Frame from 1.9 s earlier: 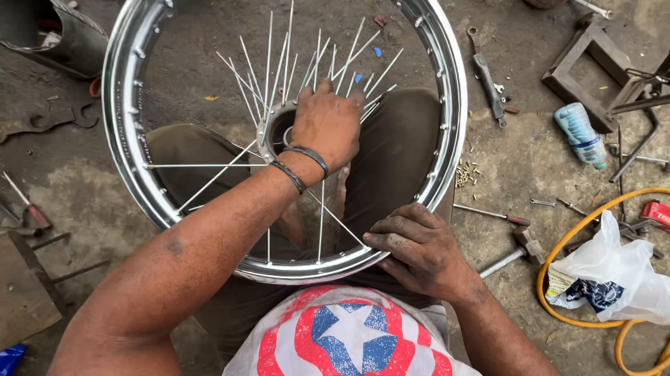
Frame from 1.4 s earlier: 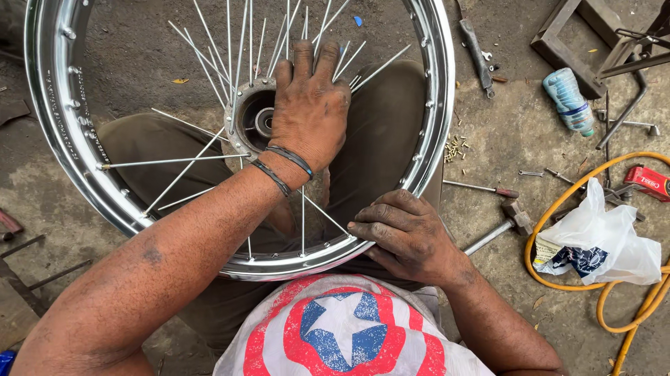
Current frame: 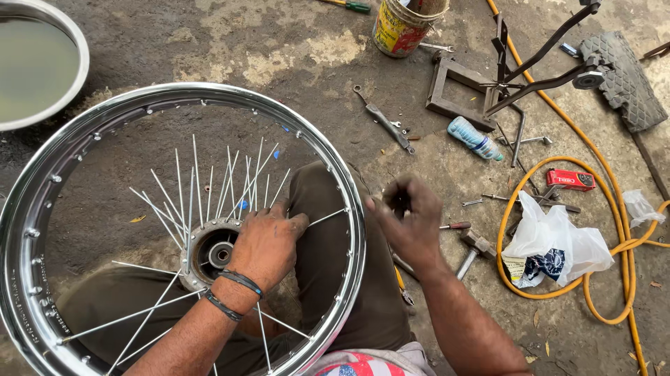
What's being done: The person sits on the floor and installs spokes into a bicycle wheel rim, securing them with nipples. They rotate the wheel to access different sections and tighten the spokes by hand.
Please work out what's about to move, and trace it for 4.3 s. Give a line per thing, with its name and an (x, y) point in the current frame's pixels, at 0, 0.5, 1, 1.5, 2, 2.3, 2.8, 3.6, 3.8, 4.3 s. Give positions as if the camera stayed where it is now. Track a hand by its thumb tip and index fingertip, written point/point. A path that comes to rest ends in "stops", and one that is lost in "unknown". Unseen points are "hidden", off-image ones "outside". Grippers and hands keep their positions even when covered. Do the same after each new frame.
chrome spoked wheel with hub: (186, 242) (209, 237) (219, 236) (189, 238) (199, 243) (198, 251) (204, 247) (200, 248) (207, 251) (219, 254)
left hand: (282, 238)/(298, 226) (313, 233)/(311, 225) (315, 240)/(314, 238) (288, 227)/(298, 220) (290, 265)/(296, 253) (281, 258)/(276, 254) (308, 270)/(307, 250) (325, 266)/(319, 252) (330, 259)/(325, 252) (342, 255)/(330, 252)
right hand: (363, 199)/(375, 206) (328, 167)/(337, 178) (328, 170)/(336, 177) (330, 172)/(348, 188) (330, 174)/(355, 191) (327, 172)/(355, 188) (329, 172)/(347, 185) (330, 172)/(361, 187) (335, 174)/(359, 189) (368, 184)/(376, 190)

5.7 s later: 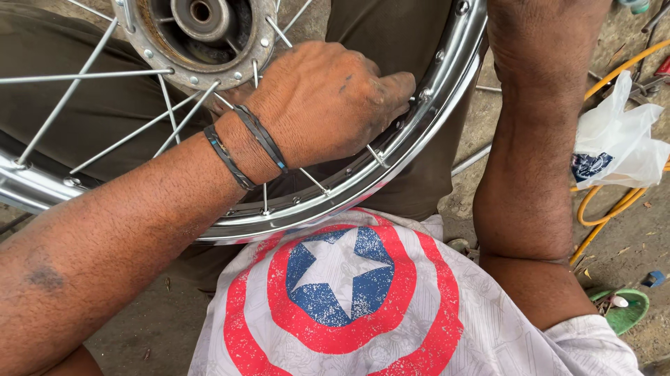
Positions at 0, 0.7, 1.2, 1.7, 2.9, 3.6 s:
chrome spoked wheel with hub: (201, 16) (210, 13) (223, 20) (216, 28) outside outside
left hand: (403, 112)/(391, 100) (381, 137)/(383, 111) (389, 142)/(397, 116) (399, 126)/(413, 95) (410, 98)/(416, 76) (436, 89)/(438, 71)
right hand: outside outside outside outside outside (135, 75)/(1, 6)

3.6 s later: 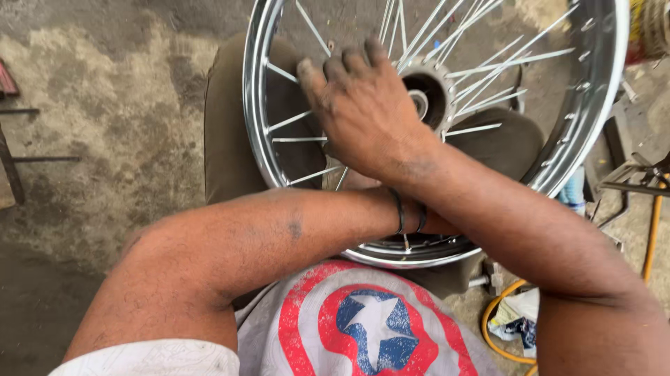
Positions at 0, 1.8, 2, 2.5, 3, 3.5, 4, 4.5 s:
chrome spoked wheel with hub: (431, 92) (373, 85) (390, 91) (382, 92) stops
left hand: (477, 209)/(478, 199) (459, 214)/(448, 207) (461, 217)/(452, 205) (453, 222)/(443, 206) (454, 226)/(443, 208) stops
right hand: (329, 108)/(307, 46) (548, 111)/(557, 121) (569, 100)/(573, 107) (558, 102)/(560, 109) stops

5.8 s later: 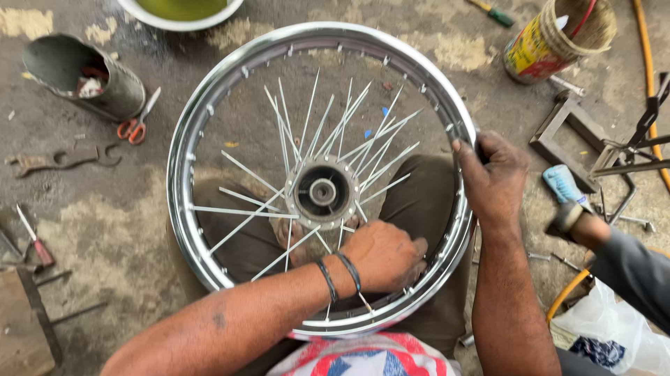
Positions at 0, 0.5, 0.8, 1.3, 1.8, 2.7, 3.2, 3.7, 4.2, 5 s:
right hand: (460, 145)/(460, 148) (455, 143)/(458, 151) (455, 146)/(457, 144) (453, 143)/(453, 144) (452, 143)/(457, 143) (451, 140)/(455, 140) (453, 142)/(454, 139) (453, 144)/(455, 147) (516, 117)/(626, 47) (577, 144)/(556, 67)

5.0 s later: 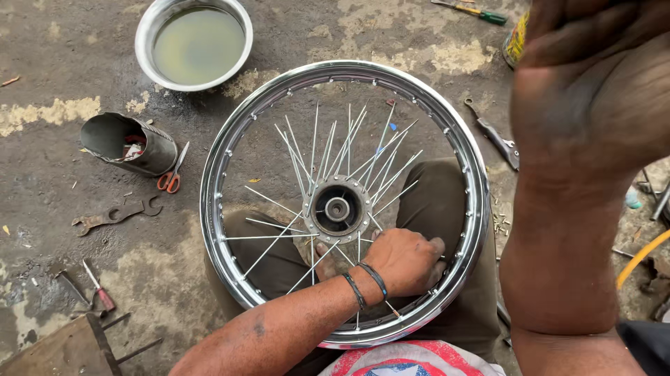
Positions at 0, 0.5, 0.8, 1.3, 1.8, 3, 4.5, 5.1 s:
chrome spoked wheel with hub: (342, 206) (341, 206) (340, 210) (320, 203) (322, 201) (340, 206) (334, 205) (341, 204)
left hand: (441, 267)/(426, 257) (434, 260)/(424, 253) (436, 265)/(428, 256) (436, 262)/(433, 255) (435, 259)/(432, 254) (444, 267)/(428, 255) (433, 265)/(420, 256) (438, 250)/(424, 242)
right hand: (513, 130)/(474, 73) (396, 146)/(425, 75) (372, 134)/(393, 72) (414, 184)/(427, 84) (439, 204)/(434, 123) (473, 257)/(426, 179) (454, 212)/(512, 174) (399, 162)/(429, 51)

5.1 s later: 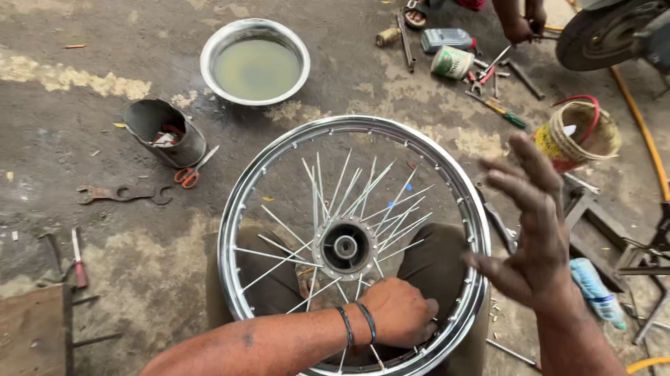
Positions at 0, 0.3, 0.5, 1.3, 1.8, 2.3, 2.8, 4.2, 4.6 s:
chrome spoked wheel with hub: (351, 248) (342, 245) (351, 251) (359, 245) (363, 238) (347, 242) (334, 243) (370, 247) (369, 249)
small metal spoke nipple: hidden hidden hidden hidden hidden hidden (492, 276) hidden (469, 345)
left hand: (433, 319)/(421, 307) (428, 325)/(417, 313) (433, 327)/(419, 315) (422, 342)/(409, 329) (430, 332)/(425, 323) (417, 329)/(404, 316) (423, 331)/(409, 318) (454, 345)/(461, 341) (456, 342)/(449, 335)
right hand: (444, 229)/(491, 150) (526, 174)/(618, 138) (475, 213)/(509, 173) (476, 303)/(485, 298) (478, 273)/(477, 274) (499, 285)/(492, 277) (499, 278)/(500, 275) (479, 359)/(483, 352) (481, 356)/(483, 349)

